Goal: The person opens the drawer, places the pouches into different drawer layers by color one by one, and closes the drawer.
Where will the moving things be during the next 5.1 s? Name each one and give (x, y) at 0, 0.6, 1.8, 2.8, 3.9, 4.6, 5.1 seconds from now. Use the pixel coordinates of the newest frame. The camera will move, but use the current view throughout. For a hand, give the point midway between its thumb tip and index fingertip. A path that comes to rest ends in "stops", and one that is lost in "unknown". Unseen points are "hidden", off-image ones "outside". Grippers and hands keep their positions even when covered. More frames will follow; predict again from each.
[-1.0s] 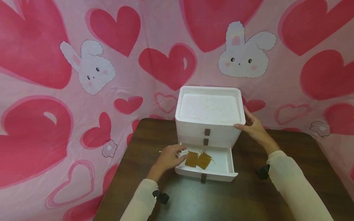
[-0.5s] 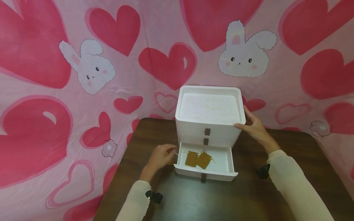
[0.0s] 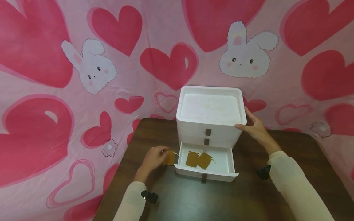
mustard yellow drawstring pouch: (169, 158) (170, 158) (169, 158) (167, 157) (170, 151) (182, 146) (196, 147)
left hand: (168, 152) (169, 156) (173, 159) (169, 161) (172, 154) (186, 150) (201, 151)

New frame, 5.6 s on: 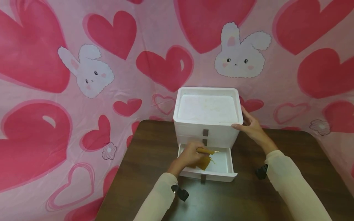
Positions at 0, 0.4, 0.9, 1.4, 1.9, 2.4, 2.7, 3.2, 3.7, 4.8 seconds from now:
mustard yellow drawstring pouch: (205, 151) (214, 148) (220, 147) (220, 149) (214, 159) (210, 161) (206, 157) stops
left hand: (208, 156) (216, 156) (221, 157) (223, 158) (225, 158) (226, 159) (225, 160) (225, 162) (217, 161) (212, 183)

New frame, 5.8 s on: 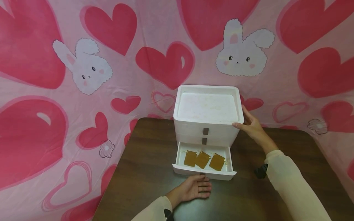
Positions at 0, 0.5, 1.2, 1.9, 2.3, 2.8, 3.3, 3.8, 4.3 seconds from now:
white plastic drawer with brown tab: (204, 166) (204, 166) (203, 162) (204, 158) (204, 154) (204, 150) (204, 147) stops
left hand: (208, 180) (210, 184) (208, 174) (209, 169) (210, 163) (210, 157) (209, 152) stops

